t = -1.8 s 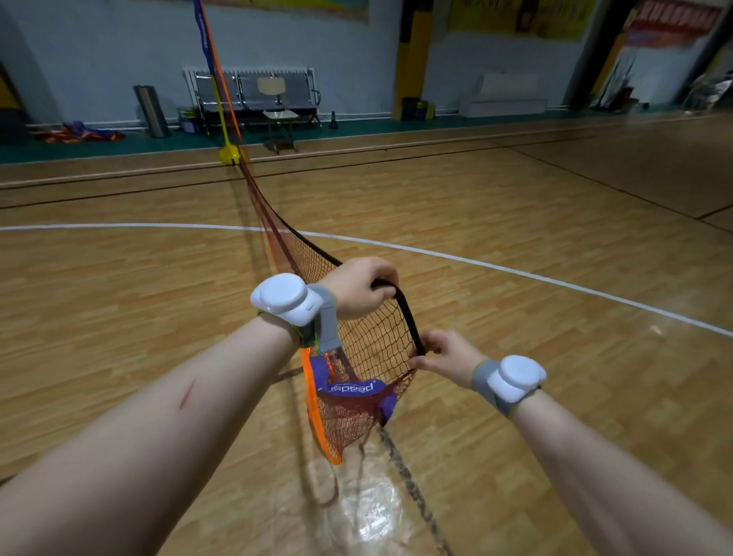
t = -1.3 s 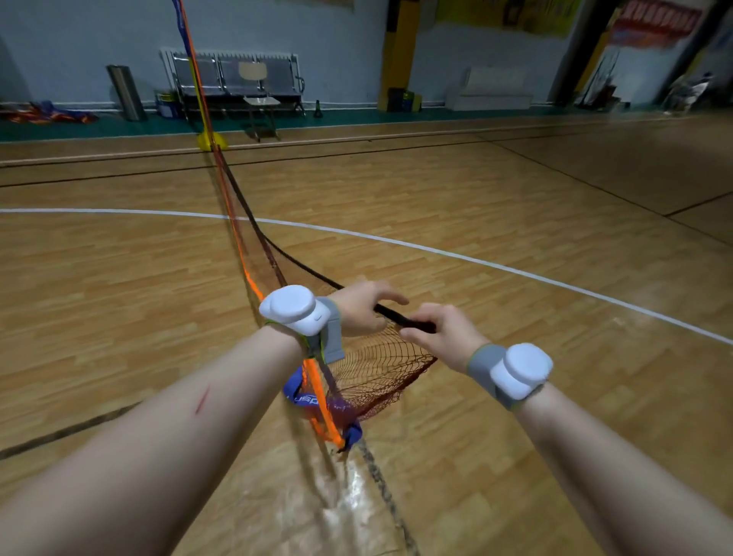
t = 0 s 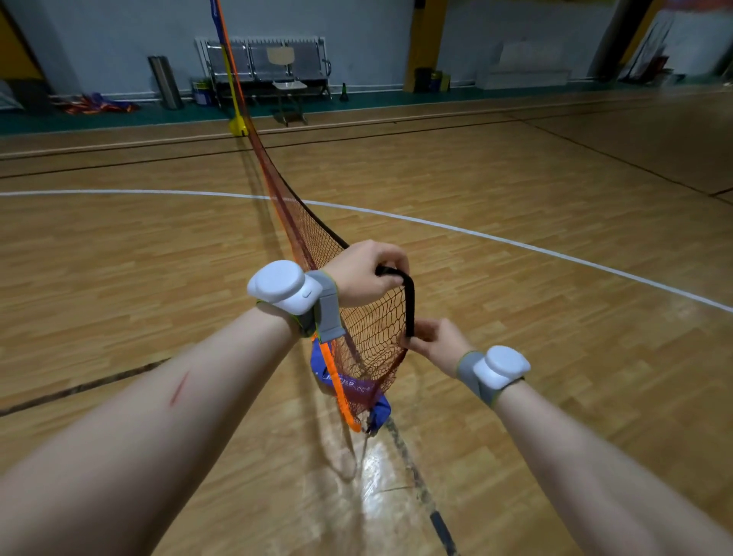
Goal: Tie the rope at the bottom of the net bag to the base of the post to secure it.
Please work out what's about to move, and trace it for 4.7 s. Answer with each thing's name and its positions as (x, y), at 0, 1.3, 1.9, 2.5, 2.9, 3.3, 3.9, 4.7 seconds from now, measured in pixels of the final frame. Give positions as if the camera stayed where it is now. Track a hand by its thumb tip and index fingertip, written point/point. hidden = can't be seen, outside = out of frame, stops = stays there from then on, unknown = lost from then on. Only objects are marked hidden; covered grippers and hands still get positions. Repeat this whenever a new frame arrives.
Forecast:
badminton net with blue end sleeve: (361, 361) (451, 500) outside outside outside outside outside outside
left hand: (399, 274)/(404, 275) (494, 359)/(488, 356) (621, 497)/(608, 486) (713, 517)/(690, 510) outside outside outside unknown
right hand: (401, 344)/(396, 338) (517, 474)/(527, 481) (635, 525)/(633, 508) outside outside outside outside outside

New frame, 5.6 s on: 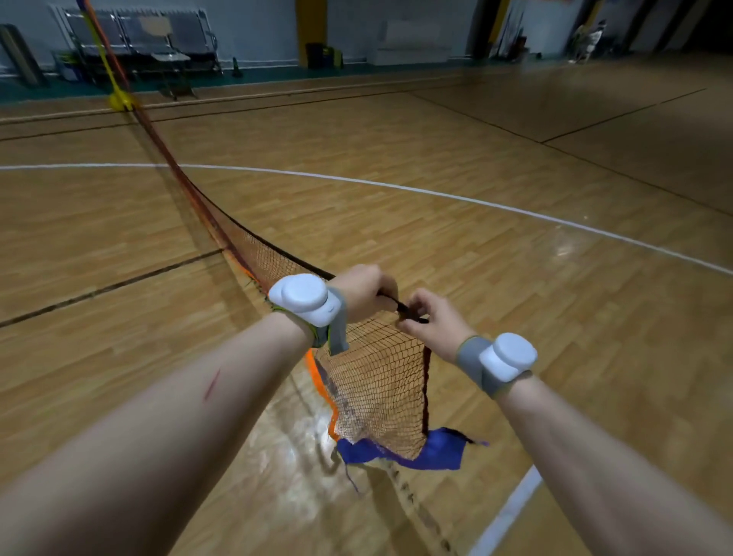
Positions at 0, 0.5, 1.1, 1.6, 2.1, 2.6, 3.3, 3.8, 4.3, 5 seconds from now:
badminton net with blue end sleeve: (384, 407) (367, 411) (485, 475) (511, 487) outside outside outside outside outside outside
left hand: (394, 300)/(393, 301) (396, 243)/(398, 247) (489, 370)/(483, 350) (532, 358)/(527, 355) (473, 442)/(485, 412) (575, 526)/(563, 506) outside outside outside outside
right hand: (393, 326)/(398, 317) (400, 355)/(398, 352) (476, 354)/(473, 356) (511, 439)/(518, 434) (537, 458)/(523, 441) (585, 552)/(582, 522) outside outside outside outside

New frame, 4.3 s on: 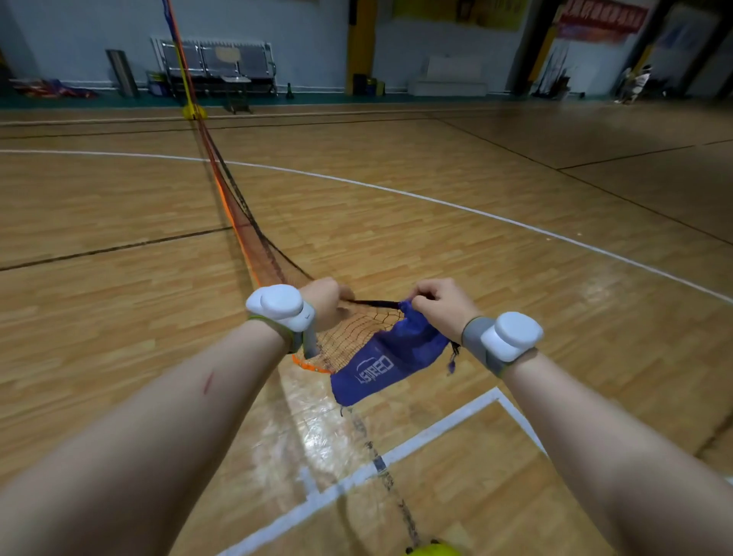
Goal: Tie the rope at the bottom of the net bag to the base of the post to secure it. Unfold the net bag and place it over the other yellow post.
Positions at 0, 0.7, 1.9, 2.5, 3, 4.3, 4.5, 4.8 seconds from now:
badminton net with blue end sleeve: (378, 350) (368, 379) outside outside hidden hidden hidden hidden
left hand: (347, 307)/(351, 300) (368, 334)/(368, 331) (424, 496)/(407, 484) outside unknown
right hand: (415, 301)/(402, 310) (387, 321)/(400, 315) (425, 462)/(431, 468) outside unknown

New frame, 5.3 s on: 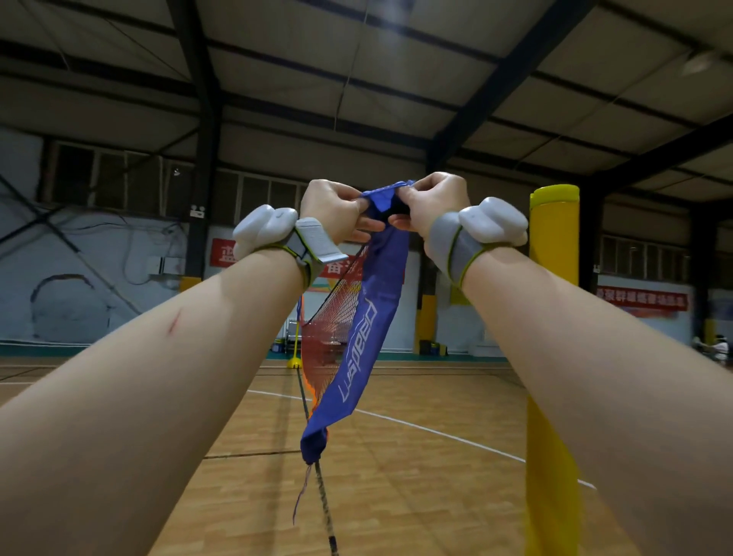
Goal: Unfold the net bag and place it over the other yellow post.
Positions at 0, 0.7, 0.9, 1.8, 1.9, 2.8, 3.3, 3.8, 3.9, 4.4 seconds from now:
badminton net with blue end sleeve: (361, 321) (424, 288) (449, 288) (504, 348) (508, 352) (499, 344) (491, 350) (513, 285) (520, 292) (521, 300)
left hand: (366, 200)/(373, 200) (424, 150)/(427, 146) (453, 156)/(457, 152) (524, 193)/(536, 196) (527, 188)/(540, 193) (517, 197)/(514, 202) (504, 234)/(508, 237) (485, 321)/(493, 322) (488, 336)/(498, 339) (492, 369)/(493, 370)
right hand: (402, 188)/(409, 190) (450, 129)/(461, 136) (484, 128)/(499, 132) (557, 187)/(570, 192) (561, 185)/(577, 191) (554, 200)/(562, 208) (546, 229)/(545, 241) (528, 317)/(551, 332) (530, 334)/(558, 350) (545, 285)/(532, 294)

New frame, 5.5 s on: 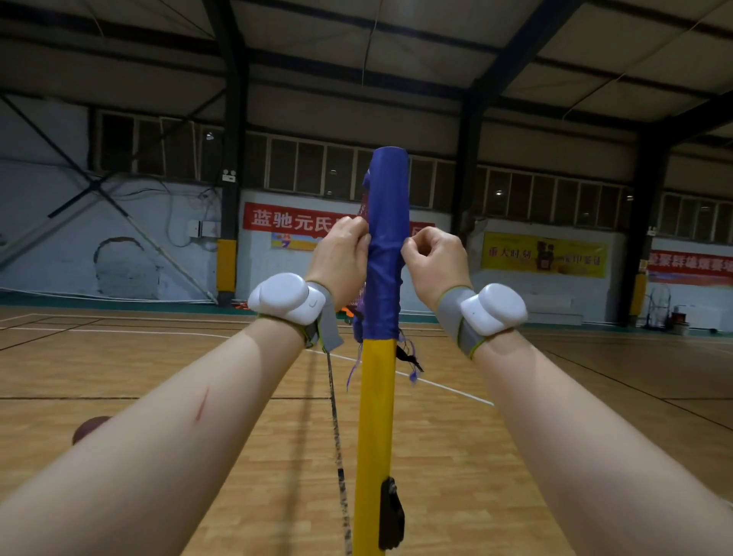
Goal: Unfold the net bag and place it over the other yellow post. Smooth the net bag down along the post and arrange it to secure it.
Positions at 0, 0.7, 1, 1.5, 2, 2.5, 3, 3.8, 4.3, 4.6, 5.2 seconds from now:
badminton net with blue end sleeve: (384, 252) (386, 275) (385, 275) (385, 273) (384, 276) (386, 281) (384, 281) stops
left hand: (364, 233)/(367, 236) (365, 238)/(364, 243) (372, 213)/(372, 216) (369, 210)/(366, 215) (365, 269)/(362, 275) (366, 250)/(366, 254) (371, 203)/(369, 209) (360, 295)/(357, 300) (370, 225)/(369, 229) (365, 217)/(365, 219) (367, 243)/(362, 246)
right hand: (407, 236)/(404, 251) (413, 247)/(403, 251) (407, 214)/(401, 216) (409, 212)/(404, 225) (399, 280)/(404, 290) (415, 255)/(406, 261) (411, 210)/(407, 217) (400, 298)/(405, 302) (409, 241)/(400, 239) (407, 231)/(403, 231) (406, 244)/(406, 246)

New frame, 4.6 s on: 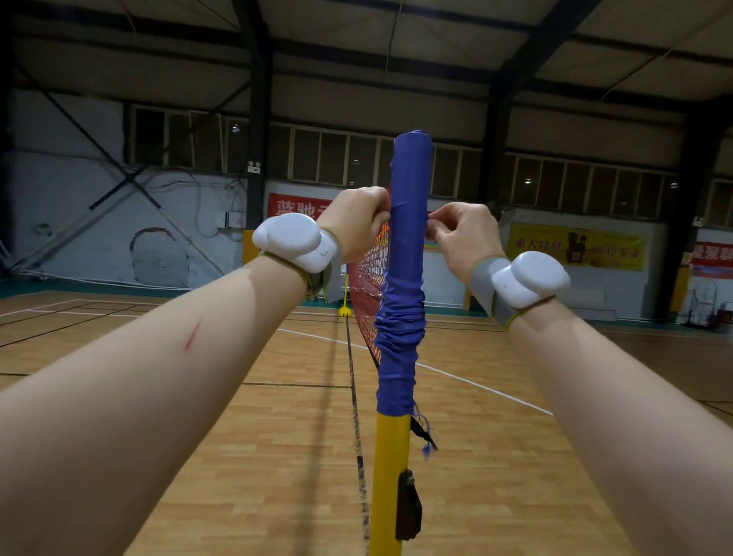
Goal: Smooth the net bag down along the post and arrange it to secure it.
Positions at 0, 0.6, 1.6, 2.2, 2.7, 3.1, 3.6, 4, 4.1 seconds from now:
left hand: (385, 206)/(386, 209) (387, 233)/(382, 236) (388, 203)/(393, 201) (391, 193)/(388, 198) (386, 241)/(382, 246) (381, 272)/(377, 278) (389, 191)/(386, 201) (400, 160)/(391, 169) (403, 161)/(392, 173)
right hand: (430, 221)/(425, 221) (428, 235)/(428, 237) (441, 216)/(430, 215) (432, 194)/(430, 201) (426, 242)/(429, 247) (423, 274)/(425, 279) (438, 212)/(432, 217) (421, 163)/(415, 177) (418, 165)/(414, 178)

